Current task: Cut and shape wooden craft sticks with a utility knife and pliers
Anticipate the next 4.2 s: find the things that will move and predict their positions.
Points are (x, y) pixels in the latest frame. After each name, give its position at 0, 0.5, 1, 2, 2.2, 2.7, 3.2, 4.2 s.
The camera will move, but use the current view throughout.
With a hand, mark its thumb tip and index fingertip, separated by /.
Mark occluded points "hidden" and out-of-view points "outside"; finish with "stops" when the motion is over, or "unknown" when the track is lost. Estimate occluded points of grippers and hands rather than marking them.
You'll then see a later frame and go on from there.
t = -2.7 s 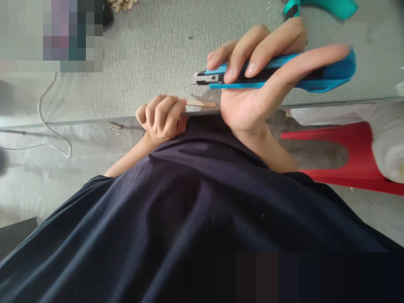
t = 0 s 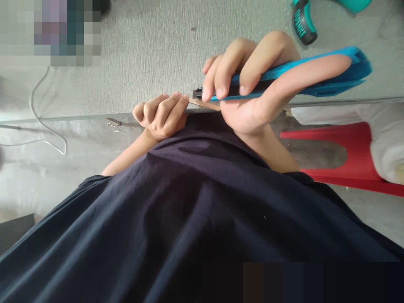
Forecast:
blue utility knife: (278, 80) (278, 82) (277, 89) (291, 90) (287, 97) (284, 88) stops
left hand: (183, 106)/(180, 99) (186, 103)/(181, 98) (196, 111)/(182, 98) (188, 121)/(175, 98) (186, 116)/(174, 97) (190, 115)/(178, 99) (189, 114)/(174, 99) (189, 119)/(172, 98)

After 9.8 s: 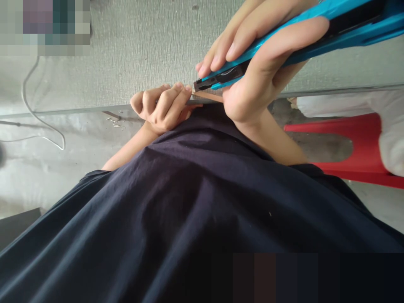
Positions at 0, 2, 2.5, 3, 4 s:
blue utility knife: (300, 40) hidden hidden (303, 60) (301, 46)

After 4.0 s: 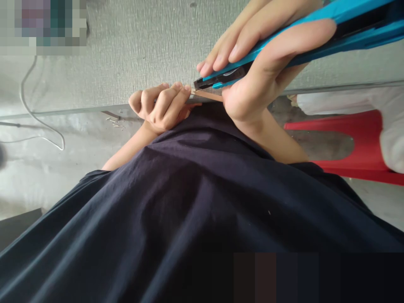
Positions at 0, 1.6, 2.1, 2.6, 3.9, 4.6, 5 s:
blue utility knife: (300, 42) hidden hidden hidden (270, 118) (254, 125) (258, 124)
wooden craft stick: (206, 94) (206, 94) (206, 95) (206, 95) (198, 92) stops
left hand: (189, 101)/(177, 86) (189, 105)/(174, 90) (185, 108)/(175, 87) (188, 111)/(177, 89) (187, 103)/(180, 100) (187, 102)/(180, 96) (190, 101)/(181, 95)

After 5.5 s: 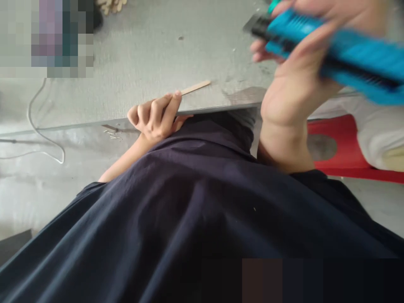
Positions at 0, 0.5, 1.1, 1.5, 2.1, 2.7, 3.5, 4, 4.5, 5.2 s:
blue utility knife: (328, 52) (340, 28) (354, 1) (317, 8) (264, 18) outside outside (216, 31) (225, 66) (221, 71)
wooden craft stick: (193, 88) (189, 82) (186, 94) (190, 61) (192, 61) (191, 58) (188, 3) outside (177, 28) (179, 41)
left hand: (187, 116)/(175, 100) (178, 109)/(177, 99) (168, 92)/(170, 95) (167, 78)/(176, 74) (172, 77)/(175, 81) (171, 61)/(176, 64) outside (183, 6)/(185, 24) (185, 47)/(189, 26) (187, 63)/(193, 42)
right hand: outside/(233, 13) outside outside unknown

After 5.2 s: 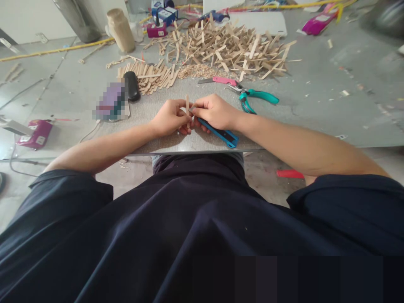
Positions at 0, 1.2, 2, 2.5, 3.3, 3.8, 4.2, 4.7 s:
wooden craft stick: (188, 111) (190, 109) (191, 108) (192, 106) stops
left hand: (192, 122)/(197, 112) (190, 118)/(192, 122) (188, 121)/(188, 125) (193, 118)/(194, 123) (192, 115)/(188, 118) (191, 114)/(188, 118) (191, 113)/(189, 117) (189, 116)/(188, 124)
right hand: (179, 111)/(193, 120) (186, 113)/(194, 120) (192, 116)/(199, 124) (190, 110)/(198, 121) (189, 109)/(198, 114) (184, 107)/(195, 115) (189, 108)/(197, 114) (186, 110)/(198, 120)

